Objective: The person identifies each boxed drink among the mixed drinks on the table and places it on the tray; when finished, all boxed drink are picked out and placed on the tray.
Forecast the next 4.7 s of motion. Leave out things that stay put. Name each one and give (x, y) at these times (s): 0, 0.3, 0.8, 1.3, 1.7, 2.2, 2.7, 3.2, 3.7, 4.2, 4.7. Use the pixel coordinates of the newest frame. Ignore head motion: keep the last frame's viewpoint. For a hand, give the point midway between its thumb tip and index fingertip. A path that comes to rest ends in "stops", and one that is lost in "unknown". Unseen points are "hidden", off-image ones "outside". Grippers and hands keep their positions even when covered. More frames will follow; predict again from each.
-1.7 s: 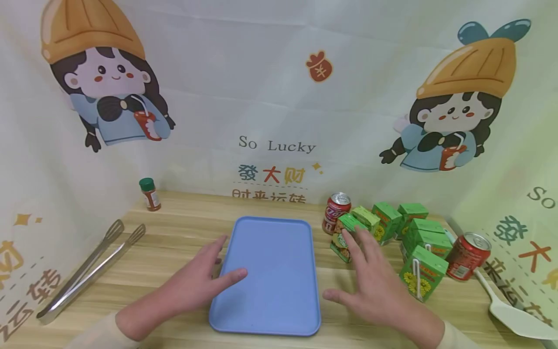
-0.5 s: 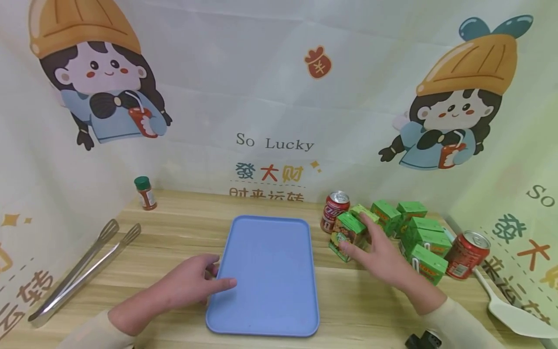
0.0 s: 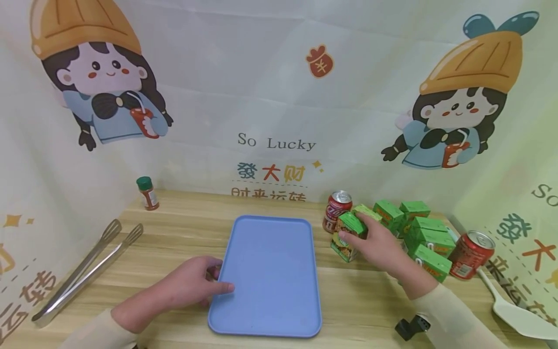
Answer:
green drink carton with brown fruit picture: (348, 237) (347, 237) (348, 237) (348, 237) (348, 237) (346, 240) (336, 238) (306, 228) (278, 221) (259, 220) (251, 216)
right hand: (338, 218) (337, 220) (335, 220) (335, 220) (334, 221) (333, 223) (324, 222) (292, 214) (267, 208) (249, 206) (240, 204)

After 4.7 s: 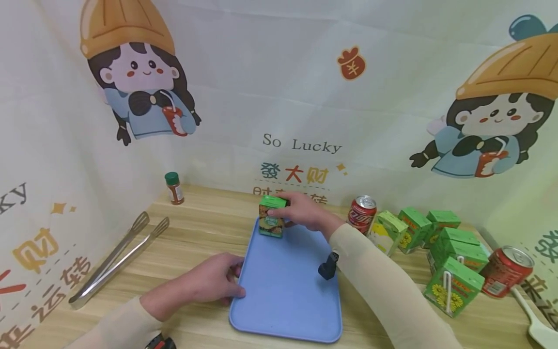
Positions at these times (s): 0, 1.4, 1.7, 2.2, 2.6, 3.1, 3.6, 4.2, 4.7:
right hand: (261, 203) (280, 199) (296, 213) (323, 225) (343, 228) (359, 222) (364, 222) (363, 225) (366, 219)

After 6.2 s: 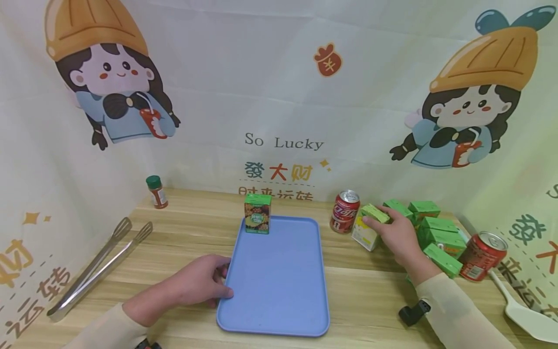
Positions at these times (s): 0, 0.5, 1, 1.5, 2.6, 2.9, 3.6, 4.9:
yellow and white drink carton: (370, 227) (370, 227) (368, 228) (362, 231) (302, 240) (279, 238) (255, 238) (254, 230)
right hand: (358, 208) (356, 208) (355, 209) (346, 213) (288, 223) (266, 223) (244, 222) (241, 214)

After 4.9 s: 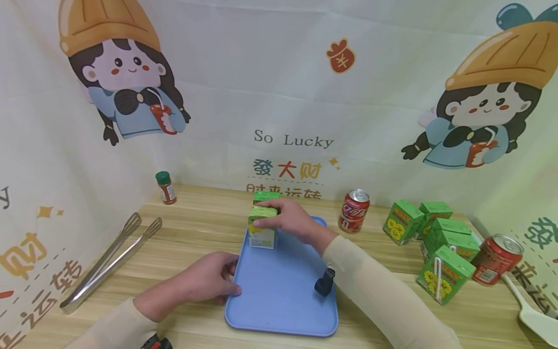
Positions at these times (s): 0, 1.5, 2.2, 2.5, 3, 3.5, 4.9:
right hand: (249, 211) (262, 195) (289, 205) (311, 205) (348, 201) (360, 202) (372, 209)

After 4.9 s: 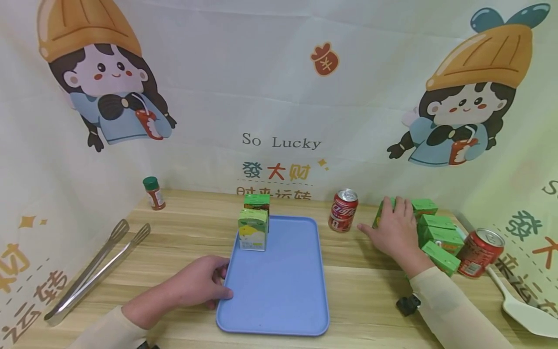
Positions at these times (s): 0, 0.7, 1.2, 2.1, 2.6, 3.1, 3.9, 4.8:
green chrysanthemum tea carton: (384, 213) (384, 213) (385, 217) (382, 220) (378, 223) (374, 224) (354, 224) (288, 245)
right hand: (361, 208) (365, 204) (371, 201) (370, 204) (365, 204) (362, 203) (339, 204) (276, 229)

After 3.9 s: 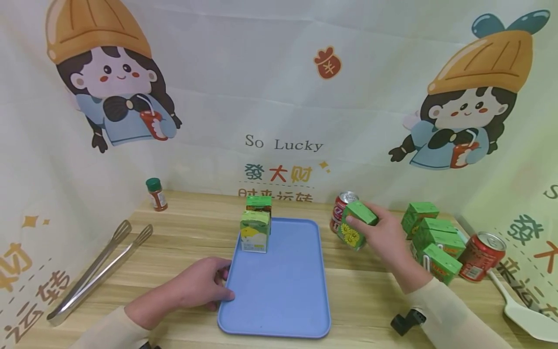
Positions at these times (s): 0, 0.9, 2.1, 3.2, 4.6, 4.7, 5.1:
green chrysanthemum tea carton: (357, 225) (291, 246) (252, 252) stops
right hand: (341, 207) (278, 231) (238, 236) (234, 234) (249, 217) (255, 216) (280, 218)

